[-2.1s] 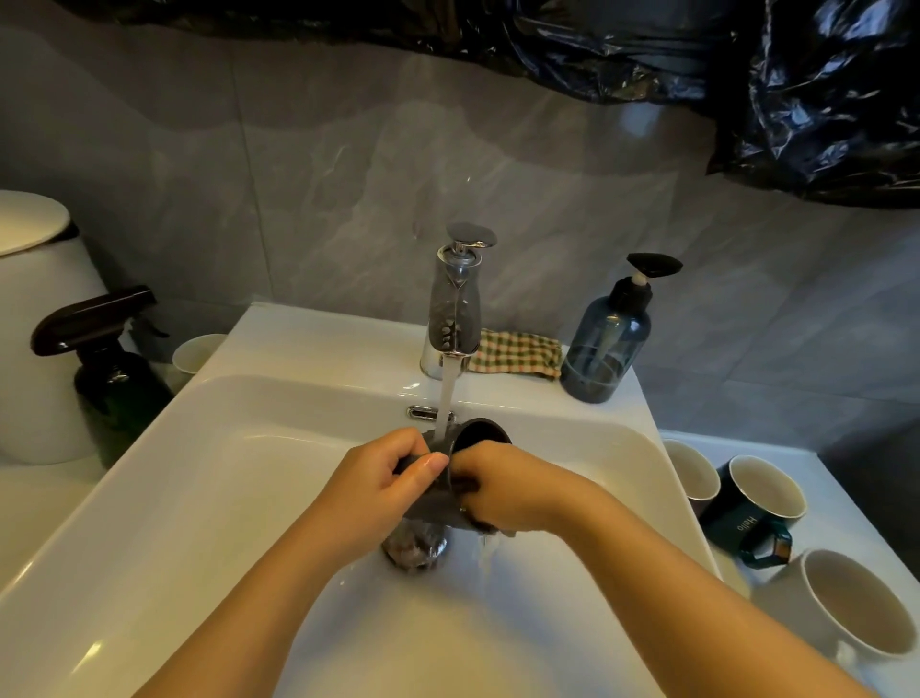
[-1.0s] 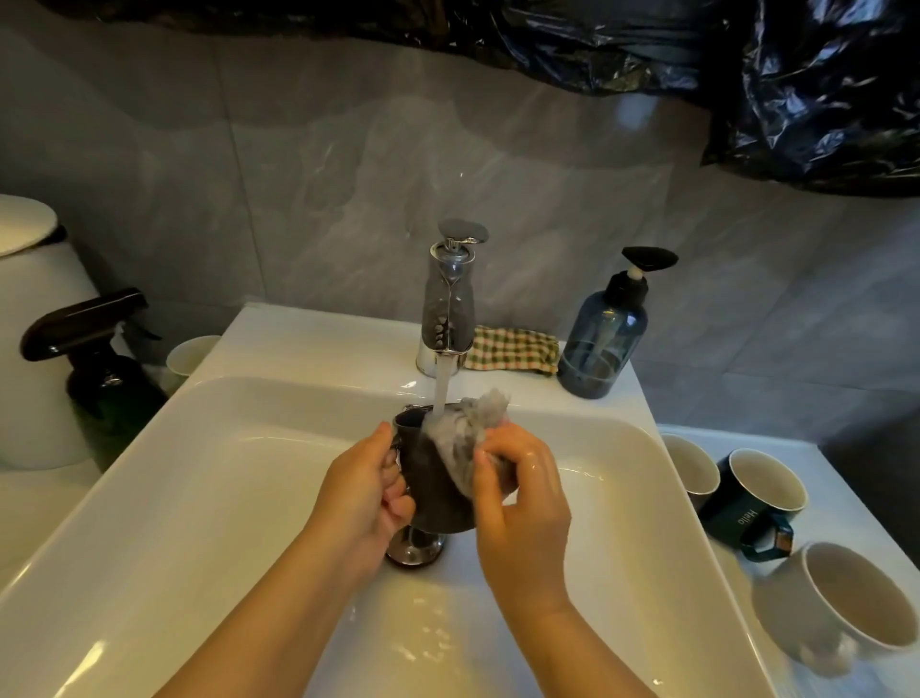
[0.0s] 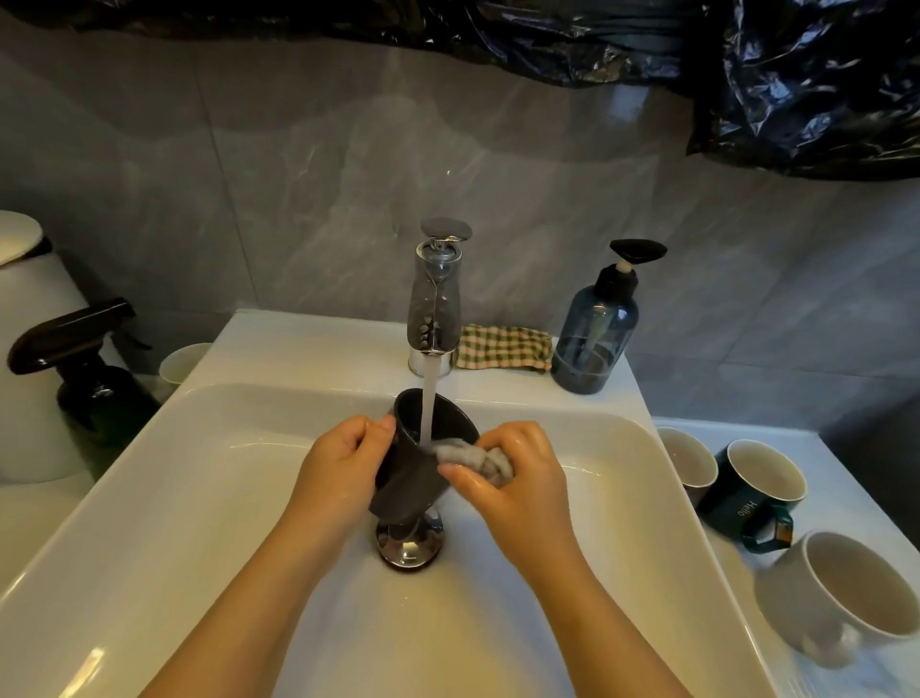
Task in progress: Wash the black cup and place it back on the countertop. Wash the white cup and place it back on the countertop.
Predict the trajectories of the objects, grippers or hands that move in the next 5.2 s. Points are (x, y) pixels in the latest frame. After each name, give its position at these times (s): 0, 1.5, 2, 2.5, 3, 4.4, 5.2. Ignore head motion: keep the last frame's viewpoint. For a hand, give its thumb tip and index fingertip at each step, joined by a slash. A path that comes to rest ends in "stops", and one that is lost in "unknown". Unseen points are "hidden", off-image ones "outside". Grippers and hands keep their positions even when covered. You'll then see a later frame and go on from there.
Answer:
black mug: (417, 458) (399, 453) (394, 491) (682, 578) outside outside outside
white mug: (837, 596) (837, 596) (837, 596) (837, 596) (837, 596) (869, 601) (676, 523)
gray cleaning cloth: (476, 459) (494, 518) (518, 607) (813, 664) outside outside (818, 581)
left hand: (387, 409)/(394, 448) (425, 491)/(385, 507) (419, 591)/(380, 607) (659, 523)/(696, 616) outside (830, 604)/(866, 664) (601, 466)/(637, 529)
right hand: (443, 459)/(467, 456) (469, 499)/(484, 481) (511, 559)/(514, 548) (824, 542)/(813, 563) outside outside (739, 555)/(773, 569)

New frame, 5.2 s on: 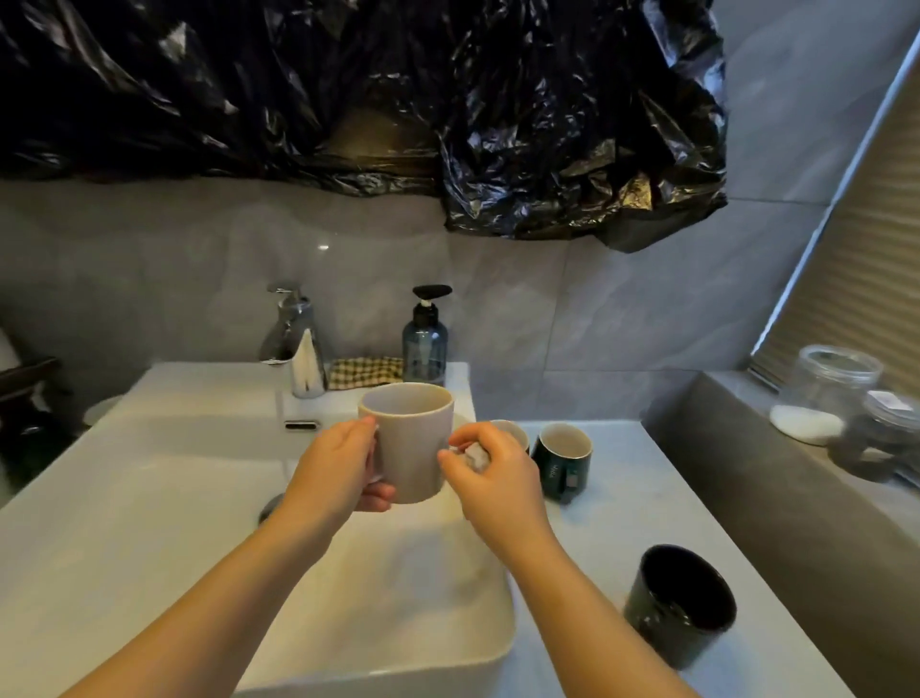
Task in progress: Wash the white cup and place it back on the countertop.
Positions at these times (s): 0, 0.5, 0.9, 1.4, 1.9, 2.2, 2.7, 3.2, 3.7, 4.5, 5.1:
white mug: (408, 440) (278, 451) (296, 441) (285, 464) (272, 460) (298, 444) (262, 436) (289, 453) (295, 462) (285, 470) (288, 467)
gray cleaning cloth: (474, 456) (341, 476) (347, 480) (361, 479) (361, 479) (359, 484) (352, 481) (362, 462) (336, 443) (304, 439) (305, 431)
left hand: (366, 414)/(380, 443) (245, 452)/(247, 476) (265, 460)/(266, 482) (249, 457)/(238, 485) (237, 457)/(235, 485) (270, 458)/(268, 488) (257, 459)/(236, 490) (280, 445)/(264, 475) (262, 436)/(253, 465) (273, 434)/(275, 465) (293, 426)/(291, 408)
right hand: (440, 452)/(442, 449) (316, 460)/(326, 449) (344, 452)/(354, 429) (363, 447)/(373, 432) (363, 447)/(374, 432) (365, 452)/(382, 438) (370, 448)/(349, 445) (389, 414)/(378, 396) (352, 400)/(342, 403) (308, 409)/(308, 407) (315, 406)/(323, 443)

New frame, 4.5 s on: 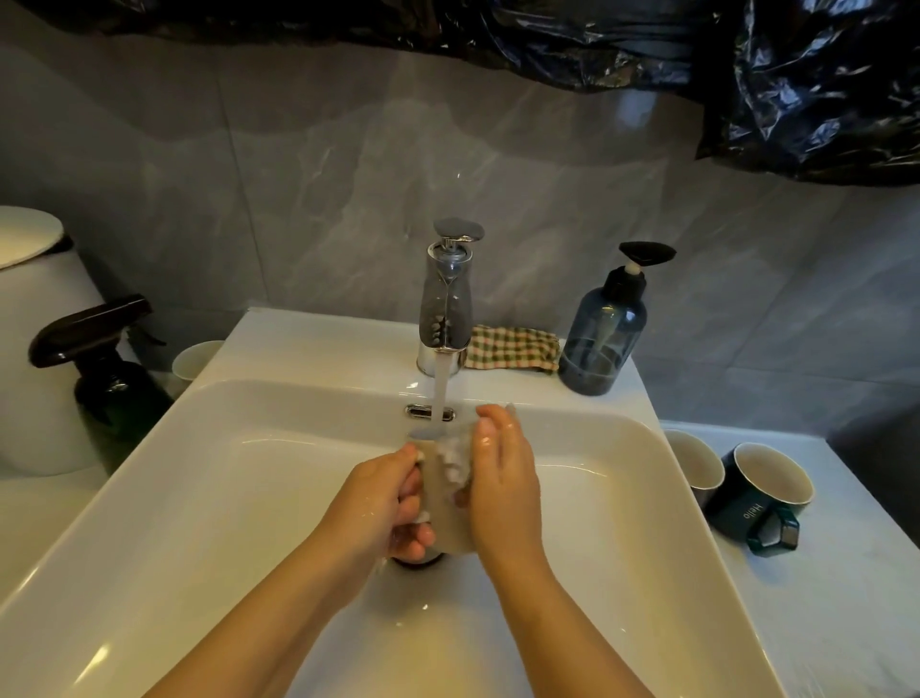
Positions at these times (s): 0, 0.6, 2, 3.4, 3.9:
white mug: (443, 501) (452, 502) (428, 467) (446, 484) (421, 475)
gray cleaning cloth: (459, 452) (460, 440) (459, 439) (490, 496) (462, 455)
left hand: (416, 439)/(427, 490) (458, 442)/(442, 406) (418, 419)/(428, 411) (417, 418)/(434, 419) (402, 419)/(434, 414)
right hand: (469, 413)/(458, 403) (472, 405)/(486, 461) (453, 435)/(459, 416) (485, 430)/(450, 444) (428, 437)/(474, 419)

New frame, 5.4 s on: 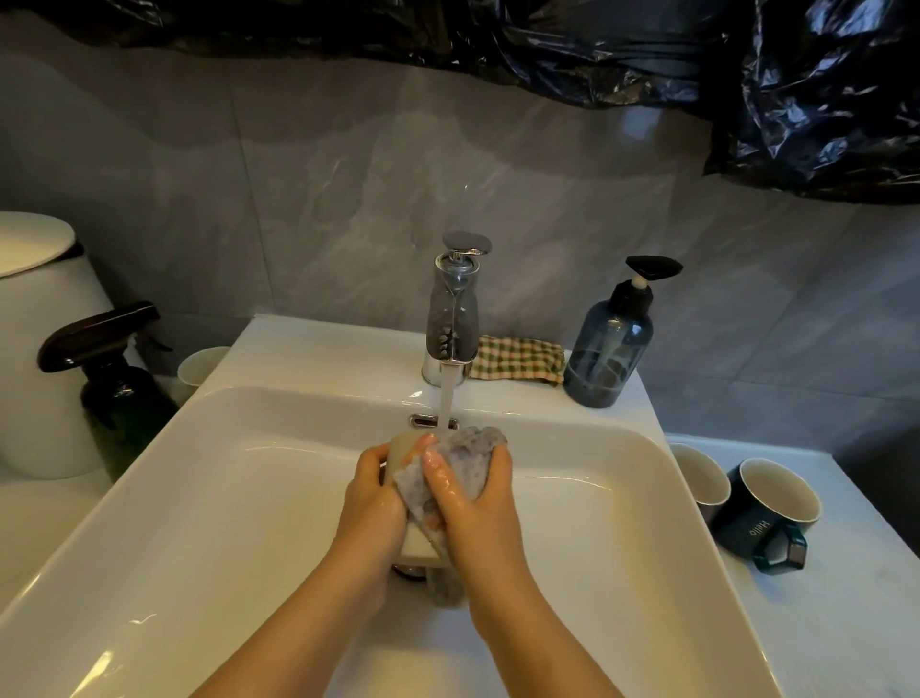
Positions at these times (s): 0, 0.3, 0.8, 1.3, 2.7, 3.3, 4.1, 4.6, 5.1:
white mug: (415, 504) (440, 496) (434, 505) (431, 499) (428, 489) (429, 493) (413, 474) (440, 462) (383, 478)
gray cleaning cloth: (453, 475) (483, 485) (480, 456) (499, 456) (490, 489) (486, 493) (468, 492) (489, 473) (438, 453)
left hand: (430, 432)/(417, 445) (438, 432)/(419, 437) (426, 421)/(441, 442) (406, 430)/(454, 452) (447, 461)/(414, 424) (454, 472)/(413, 420) (393, 430)/(424, 436) (420, 442)/(414, 436) (391, 439)/(411, 450)
right hand: (429, 440)/(468, 416) (477, 433)/(461, 434) (471, 423)/(477, 413) (485, 415)/(433, 439) (490, 432)/(486, 418) (490, 432)/(457, 446) (447, 443)/(426, 429) (451, 450)/(479, 403) (400, 462)/(443, 394)

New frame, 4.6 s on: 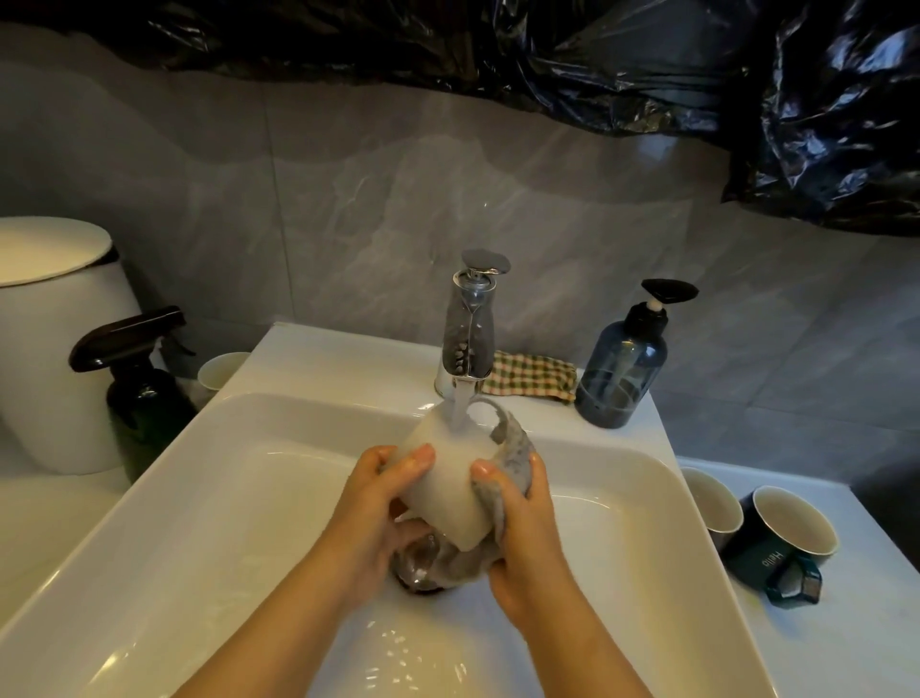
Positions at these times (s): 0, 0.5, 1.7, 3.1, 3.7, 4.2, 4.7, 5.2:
white mug: (450, 476) (393, 489) (443, 515) (416, 498) (435, 513) (446, 509) (448, 509) (454, 512)
gray cleaning cloth: (499, 489) (448, 468) (486, 489) (455, 522) (454, 586) (463, 597) (457, 617) (453, 600)
left hand: (432, 456)/(425, 449) (402, 451)/(421, 463) (460, 491)/(454, 478) (398, 443)/(425, 484) (415, 448)/(430, 466) (428, 463)/(432, 447) (434, 460)/(443, 446) (424, 455)/(434, 427)
right hand: (462, 465)/(490, 419) (411, 474)/(456, 409) (493, 436)/(522, 448) (386, 546)/(406, 516) (418, 543)/(404, 501) (438, 499)/(426, 465) (441, 531)/(414, 472) (459, 479)/(424, 464)

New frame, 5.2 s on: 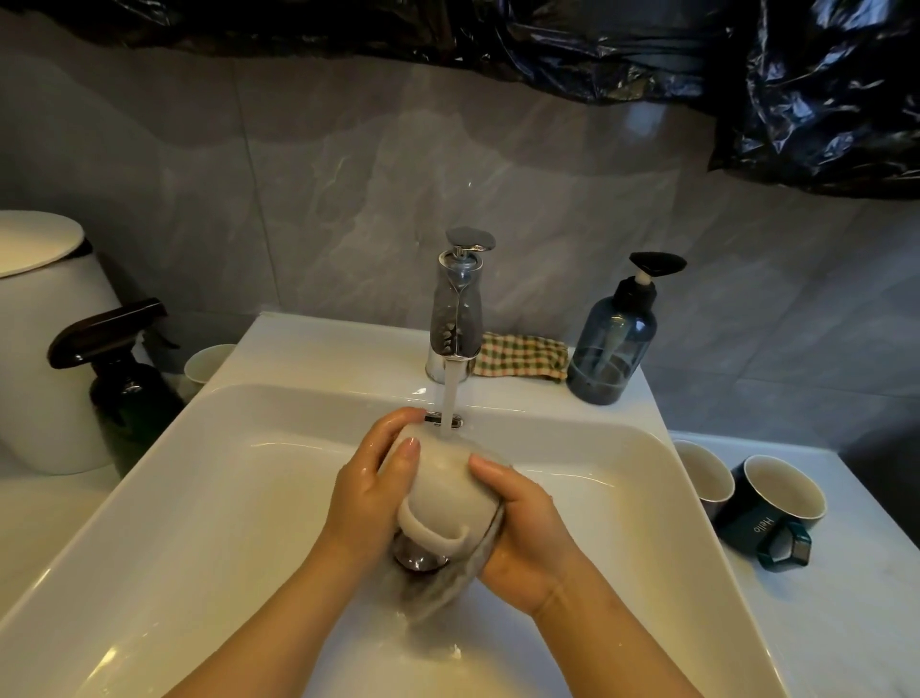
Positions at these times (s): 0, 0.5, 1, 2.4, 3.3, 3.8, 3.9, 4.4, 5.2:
white mug: (448, 492) (448, 486) (452, 489) (424, 490) (428, 502) (449, 492) (450, 495) (443, 488) (439, 489)
gray cleaning cloth: (450, 579) (456, 591) (452, 599) (485, 471) (501, 523) (460, 593) (460, 592) (464, 590) (484, 576)
left hand: (416, 438)/(425, 409) (426, 439)/(438, 403) (436, 444)/(444, 411) (412, 430)/(444, 458) (410, 443)/(439, 481) (417, 425)/(436, 418) (418, 425)/(436, 417) (412, 427)/(429, 414) (430, 431)/(445, 447)
right hand: (452, 459)/(417, 447) (444, 455)/(430, 438) (445, 460)/(432, 442) (426, 449)/(437, 446) (367, 577)/(373, 494) (481, 437)/(437, 443) (431, 470)/(420, 466) (410, 491)/(405, 479) (435, 463)/(430, 467)

